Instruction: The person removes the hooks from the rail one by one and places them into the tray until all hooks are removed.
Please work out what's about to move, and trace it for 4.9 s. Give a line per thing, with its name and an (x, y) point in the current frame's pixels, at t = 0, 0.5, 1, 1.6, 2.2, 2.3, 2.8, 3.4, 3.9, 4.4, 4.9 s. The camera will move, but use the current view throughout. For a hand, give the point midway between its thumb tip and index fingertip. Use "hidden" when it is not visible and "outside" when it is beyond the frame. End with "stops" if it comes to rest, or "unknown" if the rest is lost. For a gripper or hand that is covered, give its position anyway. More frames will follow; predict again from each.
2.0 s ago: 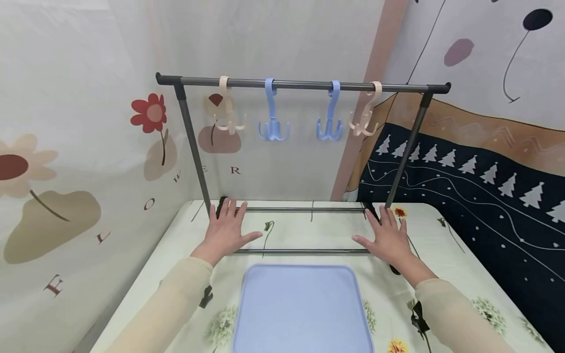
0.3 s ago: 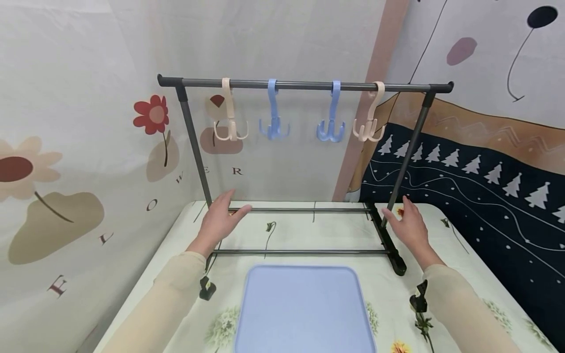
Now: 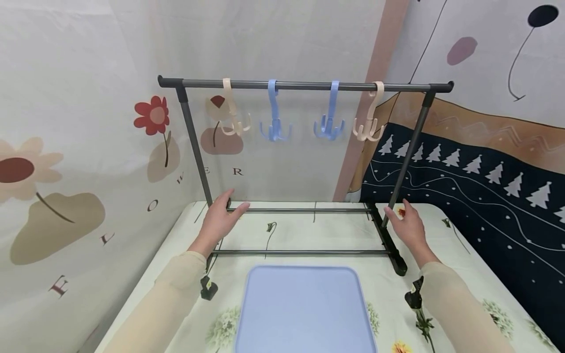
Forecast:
right hand: (390, 203) (389, 203) (385, 206) (383, 207) (386, 210) (386, 210) (387, 212) (385, 216) stops

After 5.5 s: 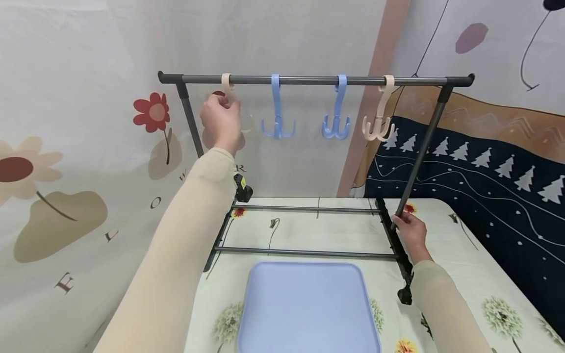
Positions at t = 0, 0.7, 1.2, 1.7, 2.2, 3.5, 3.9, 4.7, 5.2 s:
beige multi-prong hook: (236, 109) (228, 91) (221, 92) (223, 118) (238, 144) (299, 216) (317, 235) (332, 259) (335, 270)
left hand: (224, 98) (217, 81) (213, 80) (215, 106) (230, 136) (294, 211) (312, 229) (326, 253) (330, 264)
right hand: (388, 216) (388, 215) (388, 216) (388, 216) (388, 221) (388, 227) stops

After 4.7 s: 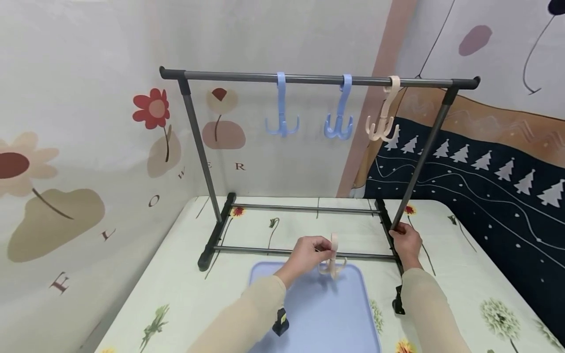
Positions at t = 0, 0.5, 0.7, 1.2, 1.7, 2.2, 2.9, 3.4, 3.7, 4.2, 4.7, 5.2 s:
beige multi-prong hook: (333, 260) (336, 271) stops
left hand: (328, 254) (331, 265) (332, 268) (329, 271) (327, 265) (319, 256) (300, 217) (289, 189) (283, 169) (276, 139) (271, 110) (272, 101)

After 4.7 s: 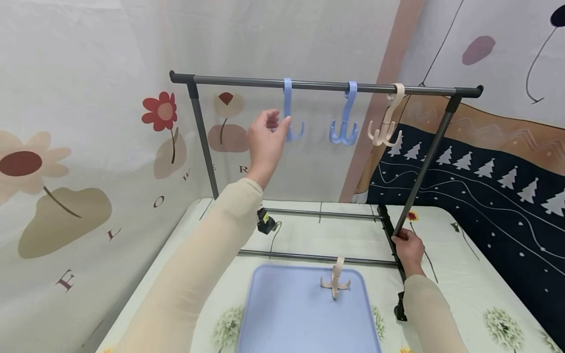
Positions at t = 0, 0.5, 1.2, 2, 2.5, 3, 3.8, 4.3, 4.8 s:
blue multi-prong hook: (288, 113) (288, 113) (288, 112) (287, 102) (285, 94) (289, 106) (289, 147) (287, 172) (287, 196)
left hand: (277, 114) (278, 106) (282, 105) (280, 98) (278, 90) (283, 101) (282, 141) (280, 169) (281, 193)

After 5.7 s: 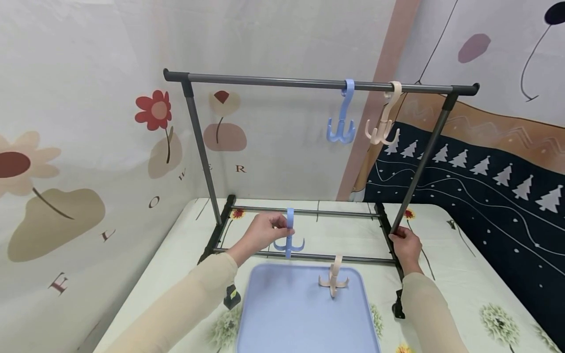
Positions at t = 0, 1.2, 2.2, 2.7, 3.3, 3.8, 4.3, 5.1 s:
blue multi-prong hook: (290, 235) (298, 263) (289, 272) stops
left hand: (284, 232) (292, 261) (284, 269) (271, 267) (232, 236) (209, 215) (201, 199) (203, 185)
right hand: (387, 233) (387, 233) (387, 234) (387, 234) (387, 233) (390, 232) (390, 225) (377, 194)

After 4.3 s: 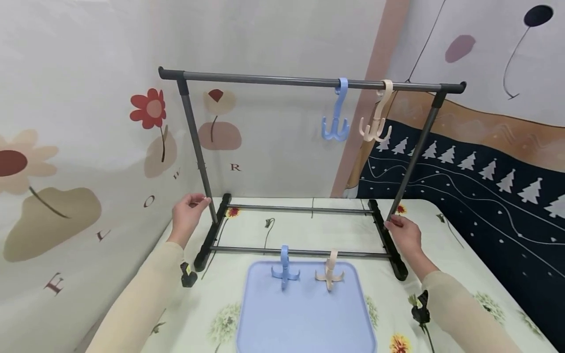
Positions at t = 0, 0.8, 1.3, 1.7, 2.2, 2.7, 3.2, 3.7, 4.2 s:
left hand: (197, 197) (199, 184) stops
right hand: (382, 219) (370, 189) (375, 168) (381, 149) (386, 116) (380, 101) (371, 105) (371, 107) unknown

